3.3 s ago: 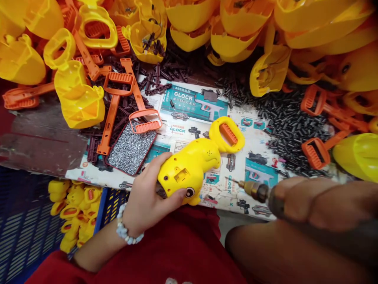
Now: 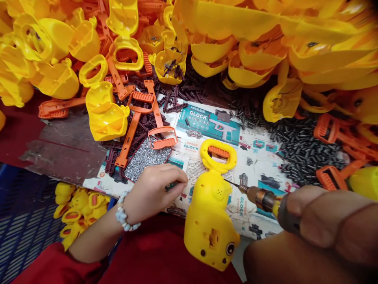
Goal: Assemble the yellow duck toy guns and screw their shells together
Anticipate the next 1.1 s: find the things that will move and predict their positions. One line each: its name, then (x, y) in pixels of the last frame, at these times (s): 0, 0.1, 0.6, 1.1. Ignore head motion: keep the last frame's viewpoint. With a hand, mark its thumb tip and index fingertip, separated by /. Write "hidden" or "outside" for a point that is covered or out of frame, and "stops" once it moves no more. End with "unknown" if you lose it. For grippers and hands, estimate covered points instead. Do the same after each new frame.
assembled yellow duck toy gun: (211, 207) (211, 207) (214, 207) (213, 198)
left hand: (184, 178)/(187, 182) (190, 180)/(195, 185) (216, 210)/(201, 203) (235, 283)/(241, 260)

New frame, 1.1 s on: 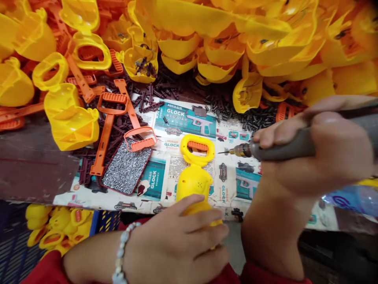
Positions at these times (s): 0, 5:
grey electric screwdriver: (292, 146) (185, 129)
left hand: (216, 270)/(221, 245) (221, 262)/(219, 235)
right hand: (315, 116)/(317, 112) (177, 84)/(202, 89)

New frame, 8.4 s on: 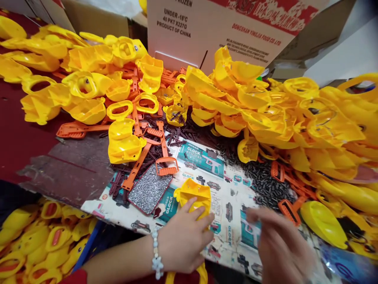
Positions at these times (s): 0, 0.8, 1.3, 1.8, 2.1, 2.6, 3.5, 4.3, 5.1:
yellow duck shell half with handle: (194, 207) (185, 211) (184, 211) (189, 213) (189, 214) (190, 214) (189, 213) (188, 212) (188, 229)
dark brown plastic linkage piece: hidden hidden hidden hidden (205, 187) (202, 192) (211, 191) (198, 190) (188, 194)
left hand: (209, 259)/(211, 235) (210, 258)/(205, 237) (207, 247)/(203, 238) (209, 252)/(204, 236) (211, 246)/(207, 235) (209, 242)/(206, 236) (211, 242)/(207, 236) (211, 243)/(207, 235) (133, 175)/(133, 170)
right hand: (250, 216)/(240, 214) (191, 188)/(190, 196) (187, 188)/(189, 194) (181, 137)/(179, 140) (208, 185)/(205, 183) (204, 191)/(201, 194) (208, 193)/(206, 194) (192, 193)/(192, 186) (195, 200)/(191, 182)

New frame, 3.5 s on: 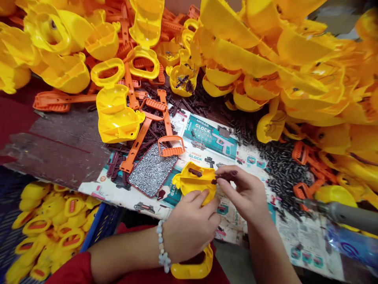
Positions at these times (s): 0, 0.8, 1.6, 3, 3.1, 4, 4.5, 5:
yellow duck shell half with handle: (195, 196) (194, 194) (197, 219) (213, 198) (213, 199) (227, 203) (228, 208) (224, 208)
orange trigger lever: (142, 134) (142, 134) (142, 130) (232, 219) (222, 216) (232, 213) (223, 222) (223, 222)
dark brown plastic linkage piece: (224, 176) (208, 175) (196, 180) (219, 165) (220, 165) (222, 170) (221, 173) (218, 173)
left hand: (218, 225)/(214, 219) (218, 226)/(214, 218) (131, 157)/(130, 151) (197, 175)/(214, 159) (198, 177)/(215, 159) (222, 176)/(220, 167) (219, 176)/(220, 171) (215, 177)/(215, 172)
right hand: (220, 178)/(218, 179) (201, 178)/(201, 170) (206, 188)/(200, 166) (236, 216)/(223, 194) (229, 216)/(217, 194) (254, 233)/(242, 222) (270, 198)/(258, 193) (246, 156)/(248, 157)

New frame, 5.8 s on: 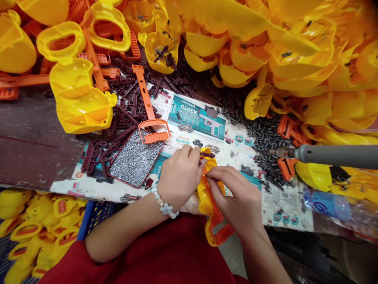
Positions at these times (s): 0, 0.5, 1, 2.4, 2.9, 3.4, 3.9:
yellow duck shell half with handle: (206, 192) (203, 179) (201, 175) (201, 127) (208, 184) (212, 173) (228, 191)
orange trigger lever: (215, 204) (212, 199) hidden (172, 147) (185, 181) (194, 178) (214, 188)
dark brown plastic linkage piece: (207, 155) (203, 159) (204, 158) (274, 92) (263, 179) (251, 174) hidden
yellow duck shell cover half: hidden hidden hidden hidden outside (281, 204) (217, 161)
left hand: (199, 161)/(199, 153) (193, 170)/(194, 159) (193, 169)/(195, 159) unknown
right hand: (213, 175)/(207, 177) (206, 170)/(202, 171) (205, 165)/(200, 164) (265, 111)/(269, 106) outside (343, 182)/(307, 179) (247, 174)/(258, 162)

